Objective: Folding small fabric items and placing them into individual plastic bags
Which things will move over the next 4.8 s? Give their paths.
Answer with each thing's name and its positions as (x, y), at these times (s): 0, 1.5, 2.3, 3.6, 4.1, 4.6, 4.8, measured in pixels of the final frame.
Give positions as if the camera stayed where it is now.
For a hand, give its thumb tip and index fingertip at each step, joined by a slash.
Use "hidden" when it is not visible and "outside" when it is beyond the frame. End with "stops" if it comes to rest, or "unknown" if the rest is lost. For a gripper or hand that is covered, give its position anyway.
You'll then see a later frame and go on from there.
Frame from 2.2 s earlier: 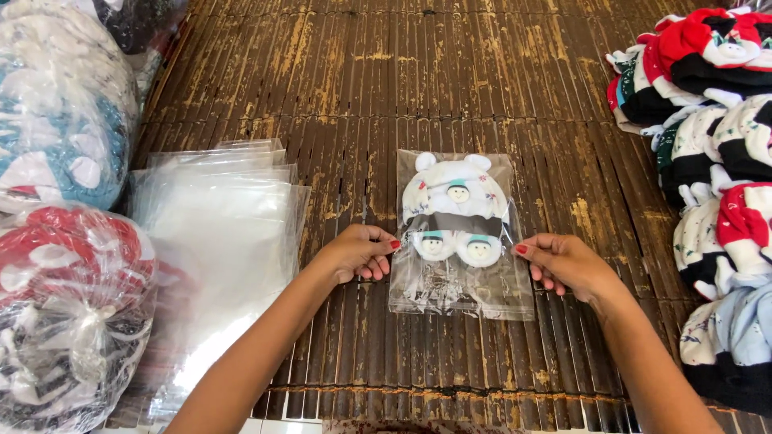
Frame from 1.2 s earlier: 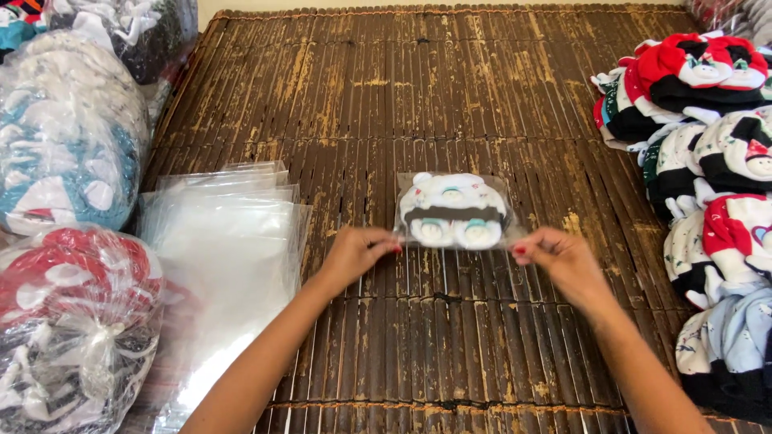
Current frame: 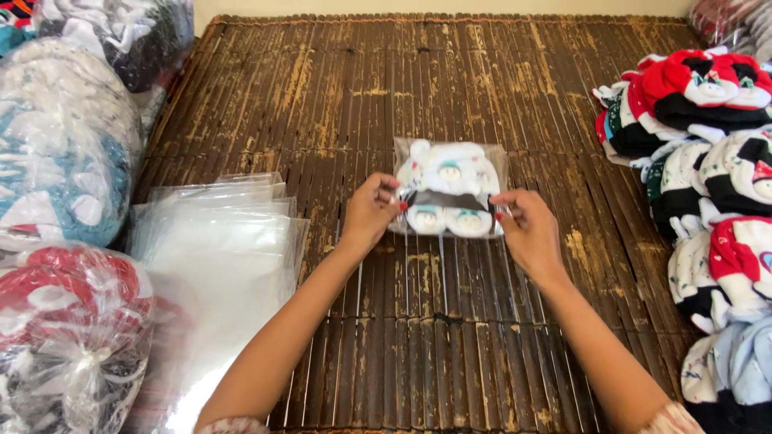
bagged white baby hat set: (450, 188) (429, 142) stops
navy snowman baby bootie: hidden hidden hidden (473, 312) (512, 285) (527, 292) (536, 296)
left hand: (404, 204)/(399, 186) (397, 205)/(392, 183) (408, 261)/(421, 251) (424, 269)/(404, 232) (409, 258)/(403, 234) (409, 260)/(402, 235) (411, 264)/(408, 235)

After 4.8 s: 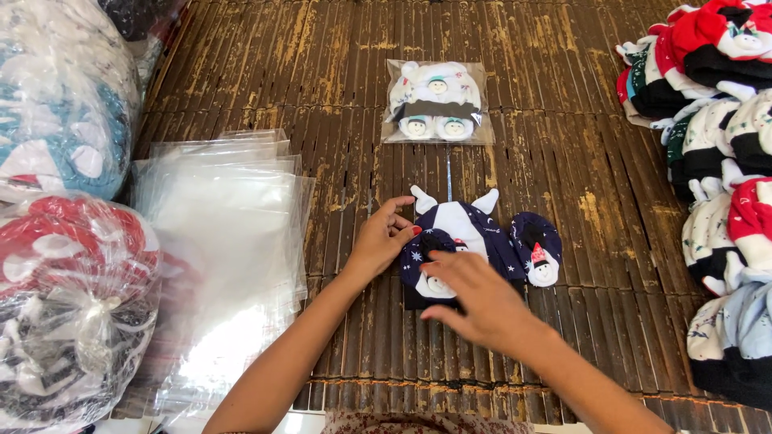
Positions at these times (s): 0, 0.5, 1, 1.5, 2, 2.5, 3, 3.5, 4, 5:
navy and white baby hat: (461, 240) (467, 249) (468, 233) (473, 220) (474, 229) (464, 215) (466, 216) stops
navy snowman baby bootie: (434, 262) (506, 222) (500, 218) (457, 254) (441, 286) (450, 263) (450, 263) (446, 268) (443, 274) (446, 277)
left hand: (416, 230)/(413, 201) (458, 279)/(454, 261) (457, 261)/(454, 252) (441, 243)/(452, 235) (461, 250)/(465, 245) (408, 251)/(445, 233) (410, 258)/(440, 242) (423, 270)/(431, 250) (419, 266)/(426, 255) (430, 276)/(435, 252)
right hand: (424, 311)/(423, 268) (524, 216)/(513, 209) (516, 210)/(508, 209) (455, 279)/(451, 268) (436, 305)/(437, 267) (484, 274)/(488, 253) (511, 266)/(507, 269) (462, 279)/(461, 270) (458, 299)/(460, 288) (457, 272)/(461, 262)

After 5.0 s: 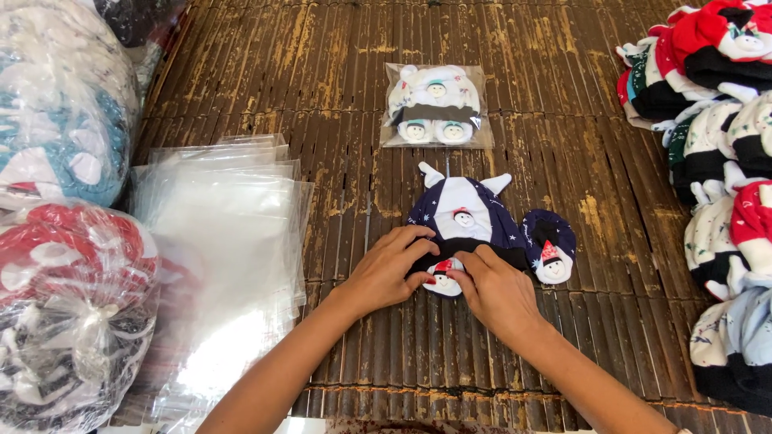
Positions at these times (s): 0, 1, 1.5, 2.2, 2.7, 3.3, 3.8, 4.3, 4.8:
navy snowman baby bootie: (549, 245) (549, 245) (545, 238) (541, 232) (480, 267) (480, 283) (490, 284) stops
left hand: (428, 278)/(433, 254) (422, 271)/(429, 268) (429, 277)/(419, 275) (474, 266)/(476, 251) (477, 240)/(478, 242) (475, 259)/(483, 254) (476, 272)/(483, 252) (471, 265)/(484, 261) (437, 260)/(443, 253)
right hand: (455, 274)/(459, 264) (451, 267)/(445, 260) (523, 226)/(511, 219) (543, 262)/(534, 240) (487, 294)/(468, 280) (473, 310)/(487, 266) (500, 280)/(513, 275) (505, 276)/(504, 272) (497, 264)/(491, 262)

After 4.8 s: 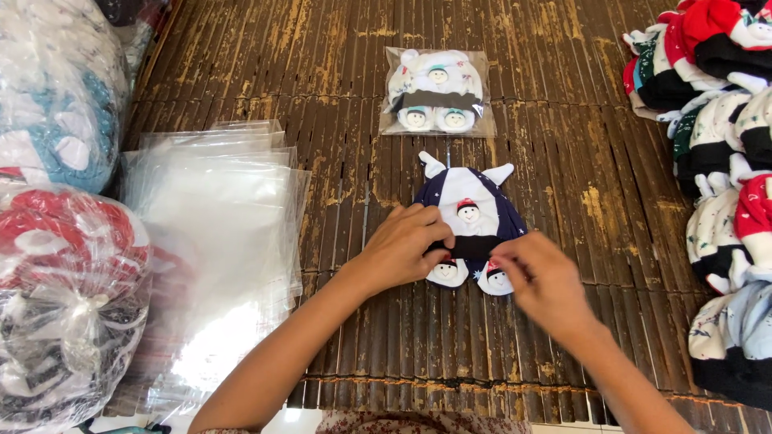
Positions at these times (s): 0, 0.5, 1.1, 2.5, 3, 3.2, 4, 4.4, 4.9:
clear plastic bag: hidden hidden hidden hidden hidden hidden (227, 275) (349, 234) (435, 172)
left hand: (439, 254)/(445, 247) (419, 266)/(434, 247) (416, 263)/(425, 260) (438, 246)/(437, 243) (439, 251)/(445, 237) (435, 252)/(443, 241) (235, 232)/(240, 229) (373, 176)/(359, 173) (421, 238)/(443, 217)
right hand: (500, 259)/(494, 257) (454, 277)/(453, 262) (451, 283)/(451, 269) (516, 247)/(512, 247) (502, 247)/(490, 236) (506, 246)/(489, 238) (533, 252)/(515, 236) (401, 280)/(401, 239) (473, 200)/(469, 213)

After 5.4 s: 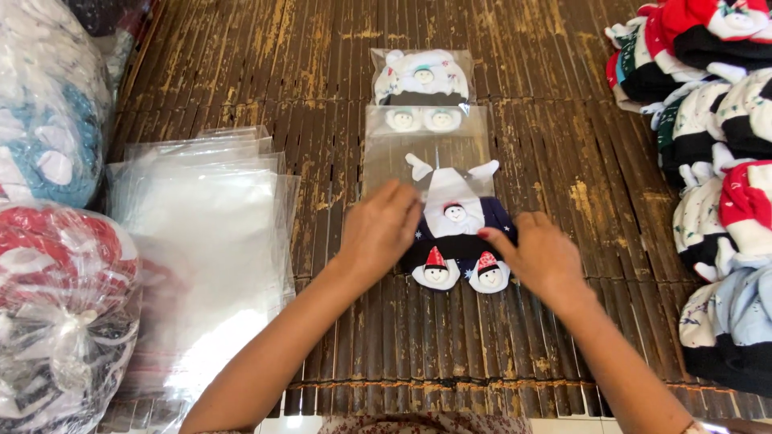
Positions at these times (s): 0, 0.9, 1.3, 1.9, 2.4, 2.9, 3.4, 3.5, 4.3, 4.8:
navy and white baby hat: (456, 218) (472, 247) (460, 249) (481, 231) (474, 260) (480, 251) (457, 269) (458, 267) (460, 250) (448, 222)
navy snowman baby bootie: (489, 274) (530, 283) hidden hidden hidden (538, 316) hidden hidden hidden hidden
navy snowman baby bootie: (435, 271) (490, 308) (488, 304) hidden hidden hidden hidden hidden hidden hidden
clear plastic bag: (427, 157) (419, 175) (419, 190) (400, 161) (405, 187) (381, 181) (372, 178) (376, 178) (390, 186) (412, 194)
left hand: (411, 203)/(415, 201) (457, 229)/(449, 230) (462, 251)/(452, 238) (410, 202)/(422, 195) (432, 233)/(440, 235) (435, 223)/(446, 206) (438, 213)/(450, 193) (437, 211)/(451, 188) (453, 224)/(469, 196) (474, 247)/(511, 217)
right hand: (486, 230)/(518, 230) (493, 253)/(517, 207) (448, 318)/(475, 255) (513, 276)/(501, 240) (513, 300)/(495, 260) (505, 285)/(506, 267) (493, 305)/(466, 276) (486, 300)/(464, 283) (475, 284)/(473, 250) (476, 265)/(483, 247)

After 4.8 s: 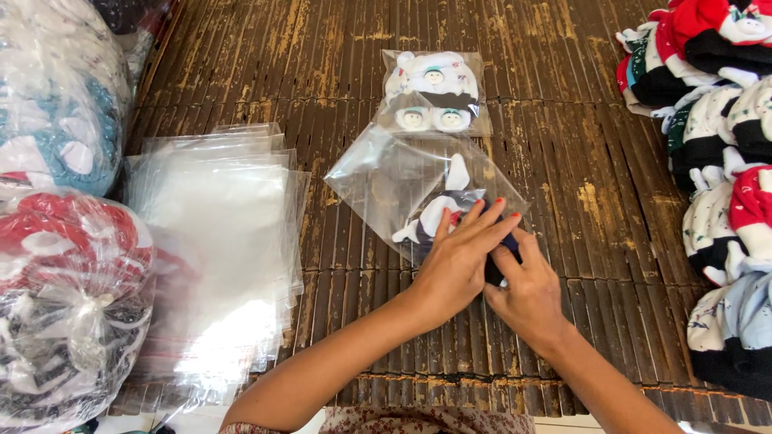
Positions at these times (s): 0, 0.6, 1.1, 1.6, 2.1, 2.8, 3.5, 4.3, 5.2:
navy and white baby hat: (455, 221) (442, 237) (450, 229) (465, 239) (464, 240) (466, 232) (461, 220) (467, 221) (461, 206)
navy snowman baby bootie: hidden hidden (499, 304) (507, 298) (512, 300) (504, 292) (487, 278) (500, 281) hidden
navy snowman baby bootie: hidden hidden hidden (482, 309) (473, 310) (465, 294) (450, 276) (469, 285) hidden
clear plastic bag: (420, 193) (414, 201) (440, 199) (450, 204) (453, 209) (459, 198) (460, 199) (465, 204) (463, 206)
left hand: (481, 247)/(518, 217) (492, 260)/(532, 220) (488, 274)/(508, 227) (475, 292)/(484, 249) (446, 301)/(482, 252) (439, 294)/(470, 256) (438, 283)/(450, 241) (472, 272)/(483, 235) (484, 272)/(499, 249)
right hand: (482, 265)/(489, 247) (474, 281)/(485, 270) (494, 284)/(486, 233) (513, 280)/(513, 246) (526, 287)/(522, 245) (539, 281)/(524, 242) (520, 273)/(512, 238) (527, 316)/(530, 294) (474, 267)/(447, 232)

